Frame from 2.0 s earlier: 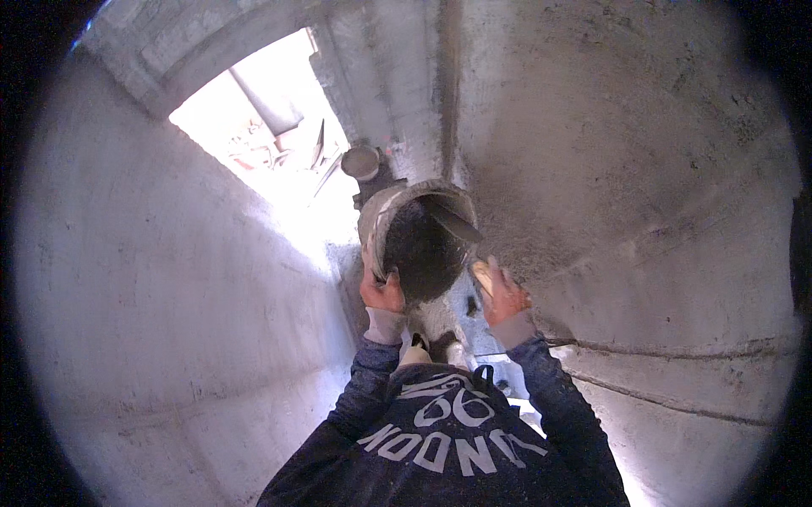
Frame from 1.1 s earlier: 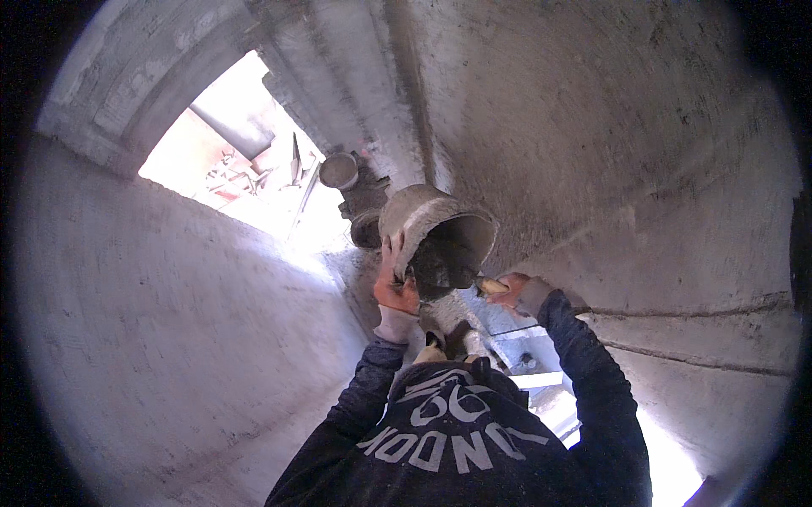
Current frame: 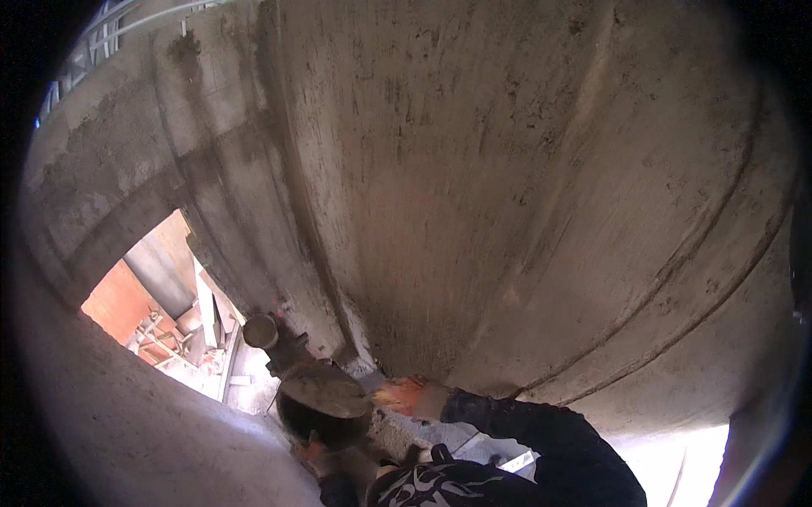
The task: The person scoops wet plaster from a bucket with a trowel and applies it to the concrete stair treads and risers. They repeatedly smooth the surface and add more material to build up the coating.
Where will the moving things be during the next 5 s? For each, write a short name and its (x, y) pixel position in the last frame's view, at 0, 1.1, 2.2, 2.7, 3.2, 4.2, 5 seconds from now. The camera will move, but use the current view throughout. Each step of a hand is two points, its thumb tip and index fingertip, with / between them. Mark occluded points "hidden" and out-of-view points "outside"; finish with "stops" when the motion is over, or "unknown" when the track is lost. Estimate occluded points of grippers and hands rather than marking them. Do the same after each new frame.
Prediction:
wooden-handled trowel: (343, 393) (489, 326) (586, 49) (501, 270) (472, 438) (433, 415) (365, 439)
plaster-coated bucket with wire handle: (324, 411) (329, 463) (339, 435) (336, 454) (316, 474) (303, 447) (349, 421)
left hand: (325, 432)/(311, 424) (321, 473)/(306, 472) (335, 455)/(325, 450) (332, 474)/(323, 466) (317, 498)/(305, 493) (298, 477)/(290, 474) (341, 455)/(321, 446)
right hand: (393, 411)/(381, 393) (508, 366)/(501, 355) (662, 75)/(663, 39) (501, 312)/(504, 296) (498, 463)/(488, 456) (457, 439)/(456, 417) (405, 463)/(395, 443)

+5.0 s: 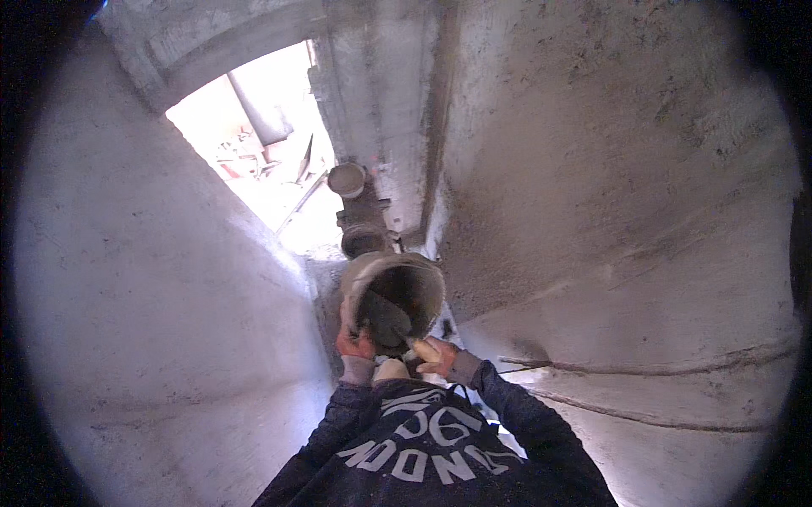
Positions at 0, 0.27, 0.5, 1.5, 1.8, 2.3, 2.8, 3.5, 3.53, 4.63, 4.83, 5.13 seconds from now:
wooden-handled trowel: (396, 324) (391, 321) (392, 337) (486, 343) (481, 386) (419, 447) (439, 454) (434, 450) (435, 451) (453, 434) (458, 426) (465, 402)
plaster-coated bucket with wire handle: (392, 299) (364, 293) (329, 328) (274, 334) (338, 291) hidden hidden hidden hidden hidden hidden hidden
green plastic cup: hidden hidden hidden hidden hidden hidden (478, 461) (460, 466) (460, 464) (471, 382) (435, 328) (378, 282)
left hand: (364, 329)/(350, 310) (344, 325)/(338, 319) (320, 350)/(312, 343) (256, 341)/(256, 347) (301, 301)/(296, 296) (360, 272)/(358, 261) (449, 375)/(447, 372) (454, 459)/(457, 462) (453, 459)/(455, 462) (452, 378)/(460, 376) (412, 326)/(419, 321) (363, 276)/(362, 274)
right hand: (418, 369)/(420, 343) (425, 361)/(432, 342) (433, 364)/(438, 347) (494, 378)/(502, 381) (462, 410)/(473, 411) (387, 449)/(390, 451) (432, 438)/(425, 438) (435, 436)/(434, 435) (436, 437)/(436, 435) (438, 422)/(434, 420) (436, 417)/(434, 415) (441, 404)/(438, 404)

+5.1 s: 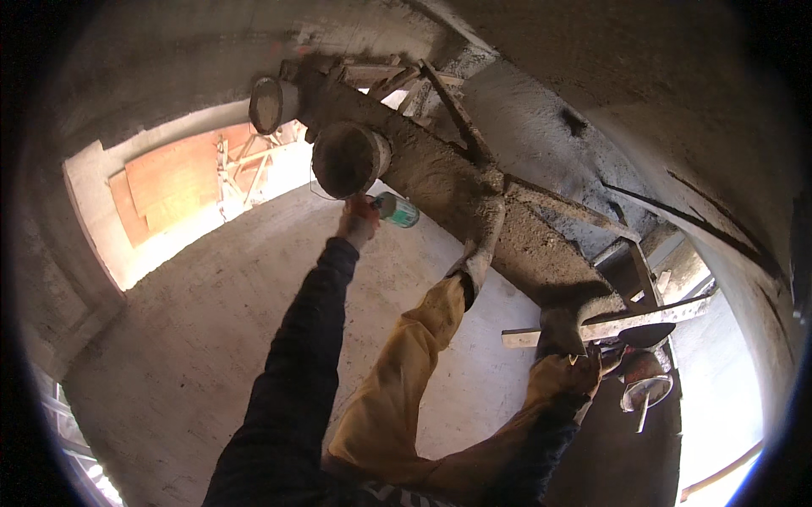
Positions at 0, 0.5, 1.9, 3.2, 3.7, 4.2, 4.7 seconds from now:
wooden-handled trowel: (637, 340) (623, 320) (622, 377) (632, 342) (482, 205) (336, 120) (371, 112)
green plastic cup: (397, 210) (362, 185) (623, 295) (678, 399) hidden hidden hidden
left hand: (378, 208)/(376, 204) (349, 191)/(343, 196) (590, 264)/(590, 251) (484, 282)/(484, 274) (383, 235)/(391, 235) (394, 217)/(380, 204) (363, 166)/(354, 166)
right hand: (597, 358)/(595, 349) (591, 354)/(588, 349) (596, 378)/(588, 383) (607, 370)/(591, 359) (497, 266)/(516, 252) (360, 108)/(355, 108) (389, 109)/(386, 99)

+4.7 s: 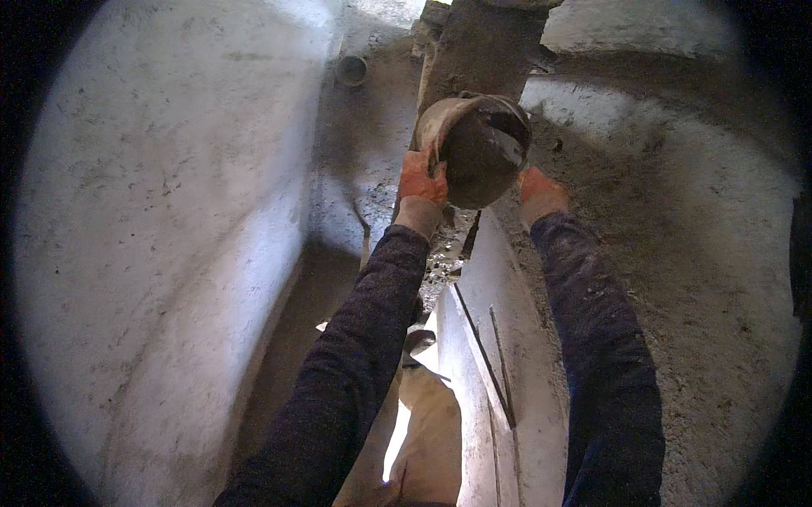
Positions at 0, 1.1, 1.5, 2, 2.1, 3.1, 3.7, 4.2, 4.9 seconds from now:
wooden-handled trowel: (507, 150) (543, 140) (488, 139) (530, 135) (514, 136) (477, 178) (506, 169) (453, 163) (478, 182)
plaster-coated bucket with wire handle: (473, 151) (481, 143) (487, 143) (486, 147) (482, 146) (472, 145) (478, 156) (460, 138) (466, 144)
left hand: (440, 167)/(429, 142) (445, 139)/(449, 113) (451, 129)/(460, 106) (446, 145)/(447, 122) (449, 144)/(448, 121) (425, 152)/(422, 131) (445, 167)/(444, 139) (414, 151)/(408, 128) (424, 161)/(413, 138)
right hand: (521, 192)/(531, 185) (565, 192)/(571, 172) (517, 161)/(514, 155) (567, 176)/(566, 161) (553, 176)/(554, 160) (495, 231)/(500, 209) (528, 205)/(532, 192) (461, 208)/(465, 208) (513, 234)/(513, 210)

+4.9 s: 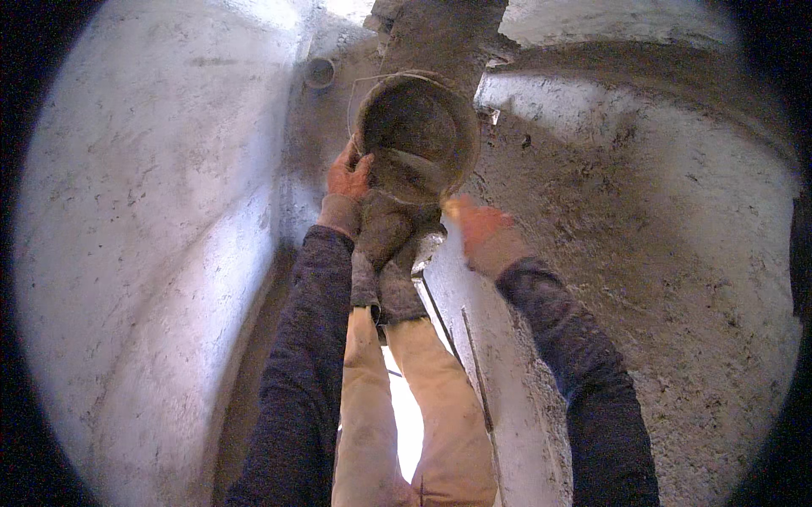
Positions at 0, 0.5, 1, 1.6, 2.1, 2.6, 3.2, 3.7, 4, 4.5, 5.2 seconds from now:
wooden-handled trowel: (426, 175) (443, 157) (463, 148) (455, 175) outside outside outside (456, 159) (440, 172) (452, 175) (434, 162)
left hand: (372, 157)/(362, 134) (380, 155)/(369, 131) (364, 154)/(353, 133) (365, 153)/(354, 132) (376, 163)/(359, 143) (381, 171)/(358, 143) (377, 166)/(354, 138) (359, 163)/(353, 154) (360, 158)/(352, 150) (367, 156)/(360, 150) (375, 153)/(367, 142)
right hand: (467, 230)/(467, 204) (453, 207)/(450, 197) (467, 209)/(479, 189) (512, 230)/(507, 206) (519, 10)/outside outside (467, 3)/(474, 10) (465, 238)/(478, 213) (437, 216)/(450, 203) (462, 216)/(467, 208) (446, 213)/(450, 194)

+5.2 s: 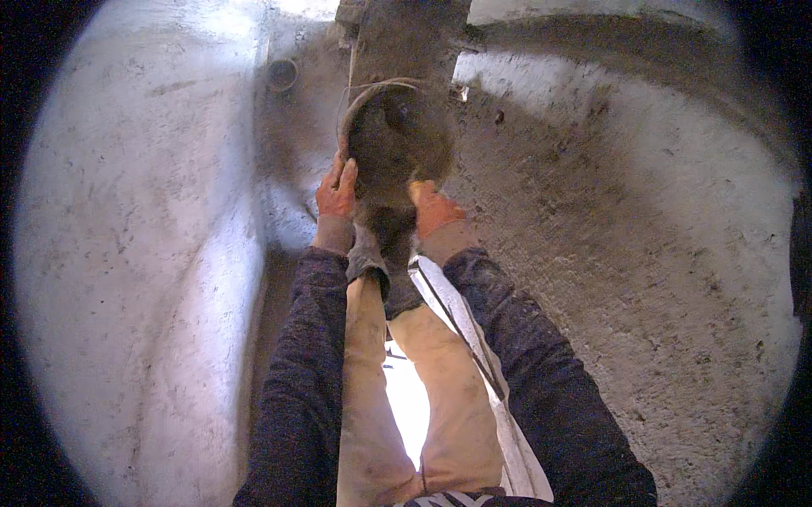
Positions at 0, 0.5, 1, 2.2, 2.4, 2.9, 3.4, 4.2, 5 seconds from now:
wooden-handled trowel: (410, 167) (447, 143) (399, 180) (423, 154) (427, 181) (393, 166) (426, 170) (477, 136) (416, 154)
plaster-coated bucket with wire handle: (397, 142) (407, 148) (401, 147) (402, 141) (404, 147) (394, 140) (389, 141) (410, 139) (388, 127)
left hand: (351, 166)/(341, 154) (370, 178)/(359, 168) (362, 177)/(351, 164) (366, 183)/(347, 170) (363, 176)/(350, 169) (364, 161)/(379, 163) (361, 168)/(355, 154) (392, 153)/(369, 133) (310, 191)/(297, 171)
right hand: (428, 214)/(430, 195) (478, 189)/(480, 172) (420, 229)/(425, 207) (434, 196)/(439, 185) (461, 218)/(462, 208) (424, 186)/(423, 178) (466, 172)/(466, 162) (499, 196)/(499, 177) (430, 218)/(437, 208)

